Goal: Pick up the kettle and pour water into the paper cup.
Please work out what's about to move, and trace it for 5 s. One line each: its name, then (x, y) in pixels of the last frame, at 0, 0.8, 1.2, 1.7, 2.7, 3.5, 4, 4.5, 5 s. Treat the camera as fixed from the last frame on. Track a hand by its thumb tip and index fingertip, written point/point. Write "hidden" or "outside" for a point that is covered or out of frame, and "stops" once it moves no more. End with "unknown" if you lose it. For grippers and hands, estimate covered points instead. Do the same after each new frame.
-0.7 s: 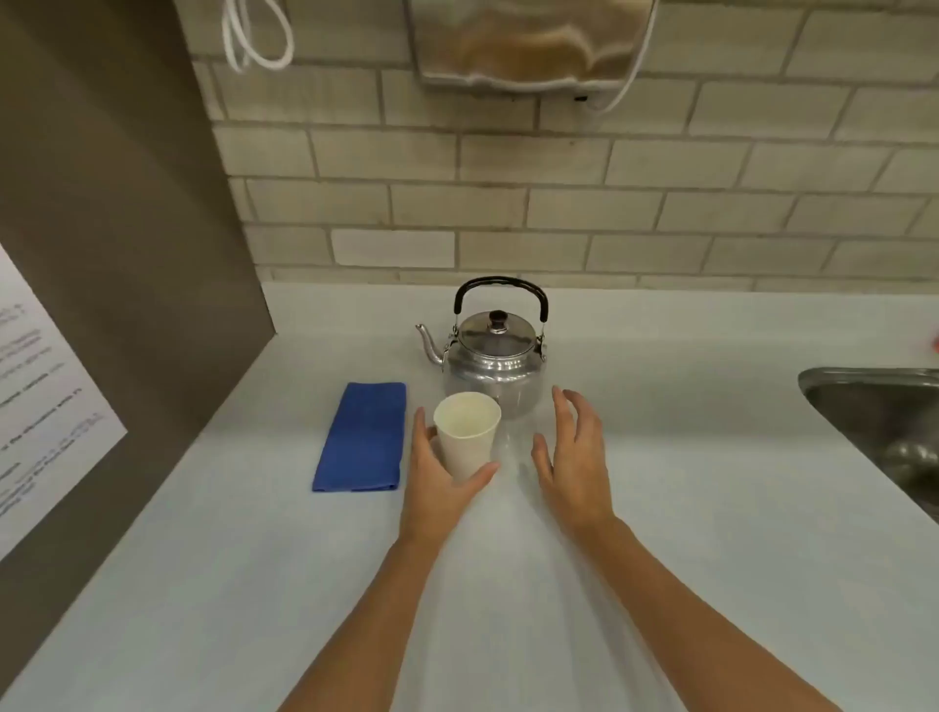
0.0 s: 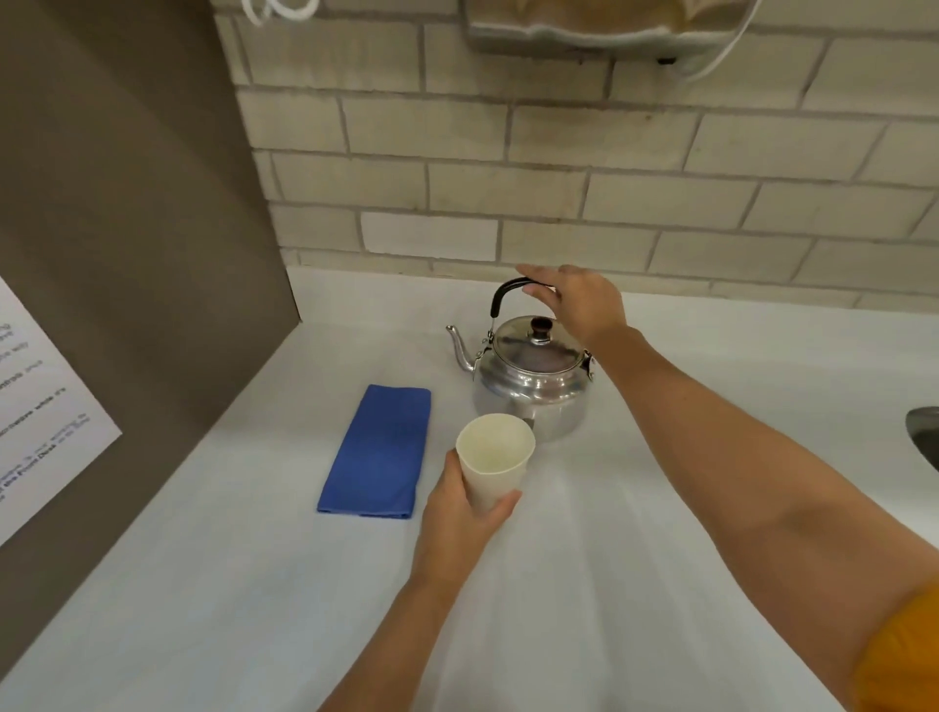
silver kettle with black handle: (533, 379) (627, 389) (685, 433) (681, 426) (691, 419) (687, 414) (690, 414) (691, 412) (683, 411)
right hand: (527, 286)/(522, 268) (585, 263)/(578, 248) (580, 304)/(569, 290) (548, 332)/(537, 316) (557, 325)/(544, 309) (546, 326)/(536, 309) (548, 327)/(537, 312) (545, 325)/(532, 310) (536, 326)/(526, 311)

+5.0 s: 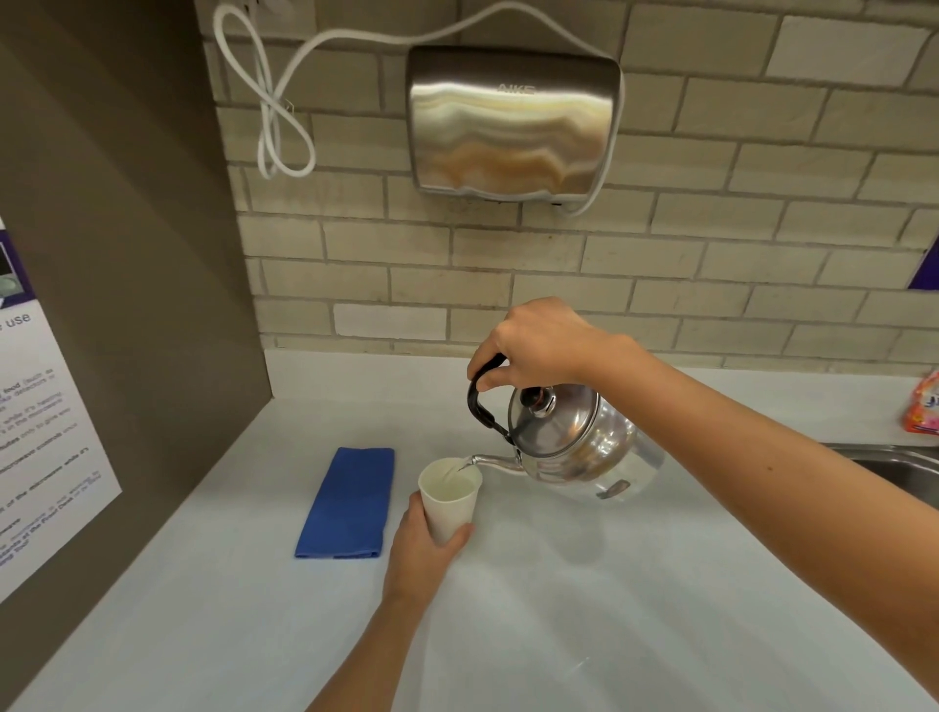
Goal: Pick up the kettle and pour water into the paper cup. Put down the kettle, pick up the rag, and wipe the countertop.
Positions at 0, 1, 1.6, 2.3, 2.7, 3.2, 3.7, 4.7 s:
silver kettle with black handle: (582, 437) (526, 422) (478, 427) stops
folded blue rag: (349, 502) (349, 502) (349, 502) (356, 504) (314, 570) (380, 661) outside (555, 507)
left hand: (474, 524)/(437, 489) (476, 525)/(438, 490) (476, 526)/(435, 489) (363, 466)/(361, 438) (345, 529)/(346, 497) (417, 622)/(411, 566) (546, 677)/(524, 607) (577, 482)/(565, 455)
right hand: (473, 380)/(467, 371) (495, 339)/(490, 330) (461, 354)/(458, 350) (533, 534)/(530, 508) (531, 535)/(525, 508) (536, 537)/(531, 517) (559, 557)/(555, 528) (645, 528)/(630, 503)

